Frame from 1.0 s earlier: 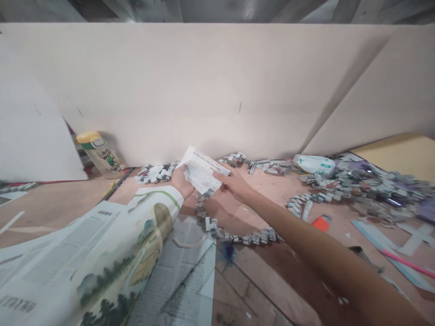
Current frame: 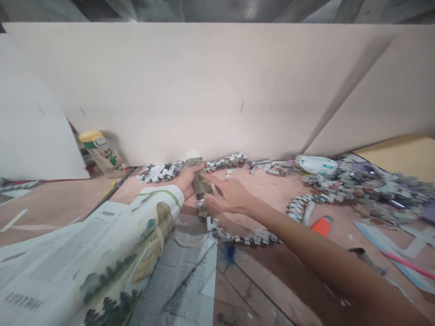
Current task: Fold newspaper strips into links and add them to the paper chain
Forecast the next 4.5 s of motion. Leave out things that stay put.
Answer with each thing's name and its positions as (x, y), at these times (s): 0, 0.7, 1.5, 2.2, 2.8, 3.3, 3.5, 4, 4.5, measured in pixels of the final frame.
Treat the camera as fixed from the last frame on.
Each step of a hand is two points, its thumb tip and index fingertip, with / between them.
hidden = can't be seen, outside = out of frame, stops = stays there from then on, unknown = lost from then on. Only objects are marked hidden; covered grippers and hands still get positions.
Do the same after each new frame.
printed newspaper strip: (199, 178) (215, 182) (221, 170) (218, 153) (216, 157) (218, 191) (217, 185) (214, 181) (214, 181)
right hand: (209, 193)/(203, 173) (223, 168)/(223, 169) (235, 152)/(235, 156) (237, 152)/(236, 154) (239, 161)/(240, 163) (221, 182)/(215, 180) (212, 183)/(211, 182) (208, 188)/(207, 182) (211, 194)/(206, 184)

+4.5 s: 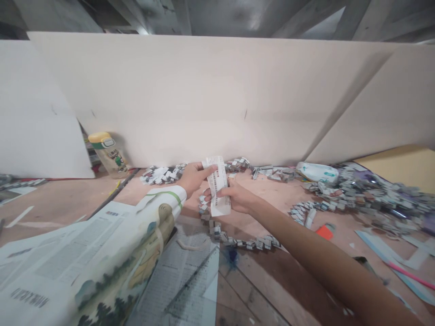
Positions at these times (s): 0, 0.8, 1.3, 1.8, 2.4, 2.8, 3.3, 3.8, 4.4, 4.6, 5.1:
printed newspaper strip: (218, 185) (202, 170) (210, 171) (212, 187) (218, 182) (219, 186) (220, 189) (220, 188) (221, 189) (218, 189) (217, 185)
left hand: (219, 166)/(217, 171) (196, 156)/(194, 158) (199, 157)/(198, 160) (218, 171)/(216, 168) (221, 169)/(218, 173) (223, 170)/(223, 172) (224, 170)/(223, 171) (225, 171)/(224, 171) (224, 170)/(224, 171) (222, 169)/(220, 171) (219, 165)/(217, 170)
right hand: (216, 197)/(210, 187) (211, 190)/(212, 168) (229, 182)/(218, 170) (229, 166)/(226, 160) (226, 168)/(224, 166) (226, 168)/(227, 169) (226, 167)/(229, 172) (227, 167)/(230, 172) (226, 168)/(229, 172) (228, 165)/(227, 170) (223, 171)/(224, 178)

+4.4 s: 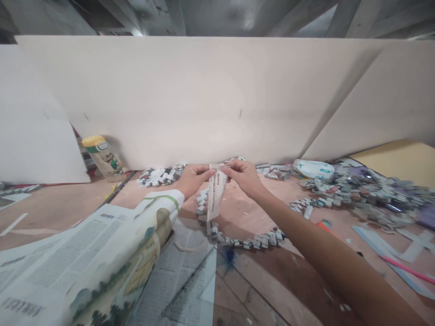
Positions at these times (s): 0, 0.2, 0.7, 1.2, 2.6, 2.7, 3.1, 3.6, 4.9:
printed newspaper strip: (216, 189) (214, 189) (213, 186) (215, 185) (214, 169) (212, 168) (209, 167) (217, 159) (211, 149)
left hand: (219, 170)/(219, 171) (217, 169)/(216, 172) (214, 166)/(212, 170) (213, 164)/(212, 168) (214, 169)/(211, 173) (213, 168)/(209, 172) (212, 165)/(208, 170) (216, 164)/(214, 177) (213, 167)/(212, 173)
right hand: (221, 168)/(224, 172) (223, 165)/(222, 170) (218, 171)/(220, 178) (218, 173)/(221, 177) (216, 177)/(217, 181) (216, 176)/(217, 184) (214, 182)/(217, 184) (221, 171)/(218, 172) (215, 175)/(217, 181)

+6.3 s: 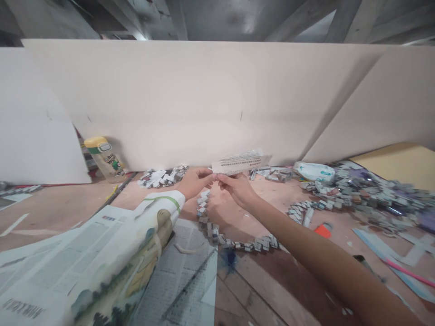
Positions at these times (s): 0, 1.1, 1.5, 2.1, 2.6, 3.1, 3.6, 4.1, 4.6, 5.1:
printed newspaper strip: (237, 162) (223, 172) (216, 185) (217, 192) (217, 190) (218, 190) (218, 187) (216, 189) (218, 186) (220, 180)
left hand: (220, 175)/(216, 180) (214, 176)/(213, 172) (219, 176)/(220, 173) (218, 170)/(216, 177) (219, 172)/(218, 173) (218, 171)/(217, 175) (216, 169)/(215, 174) (214, 167)/(213, 174) (217, 168)/(215, 175) (217, 173)/(215, 177)
right hand: (218, 176)/(218, 175) (224, 173)/(228, 175) (223, 173)/(226, 177) (224, 168)/(227, 175) (223, 169)/(226, 175) (225, 166)/(225, 174) (223, 168)/(224, 179) (224, 169)/(225, 177) (218, 177)/(219, 184) (226, 170)/(228, 176)

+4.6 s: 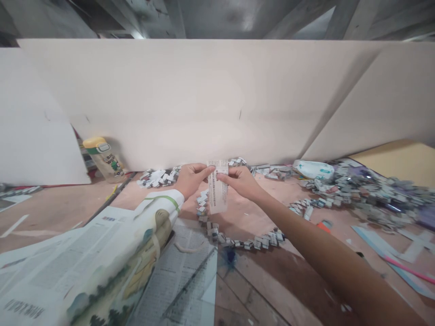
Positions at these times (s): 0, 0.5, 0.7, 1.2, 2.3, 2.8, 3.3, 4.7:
printed newspaper strip: (217, 186) (219, 179) (216, 179) (215, 179) (219, 181) (215, 176) (216, 176) (209, 171)
left hand: (216, 168)/(214, 174) (216, 172)/(214, 176) (215, 171)/(213, 175) (213, 170)/(210, 174) (218, 173)/(216, 178) (212, 169)/(210, 173) (213, 168)/(211, 172) (205, 161)/(202, 165)
right hand: (217, 177)/(219, 183) (225, 169)/(227, 175) (231, 163)/(230, 169) (226, 170)/(227, 177) (216, 180)/(219, 185) (220, 176)/(224, 184) (222, 176)/(223, 182) (220, 199)/(225, 205)

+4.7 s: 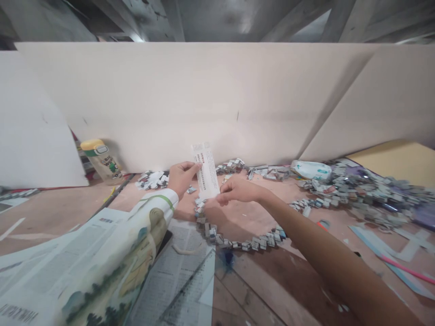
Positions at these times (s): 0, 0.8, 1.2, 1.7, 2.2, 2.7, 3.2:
printed newspaper strip: (206, 172) (212, 174) (213, 182) (214, 181) (214, 190) (212, 189) (220, 176)
left hand: (202, 163)/(199, 167) (216, 188)/(221, 190) (202, 187)/(210, 187) (205, 187)/(208, 182) (207, 193)/(210, 188) (211, 191)/(206, 195) (215, 184)/(214, 192)
right hand: (217, 200)/(222, 206) (215, 176)/(217, 178) (223, 177)/(219, 177) (222, 178)/(219, 179) (214, 194)/(210, 188) (216, 190)/(218, 193) (219, 177)/(222, 179)

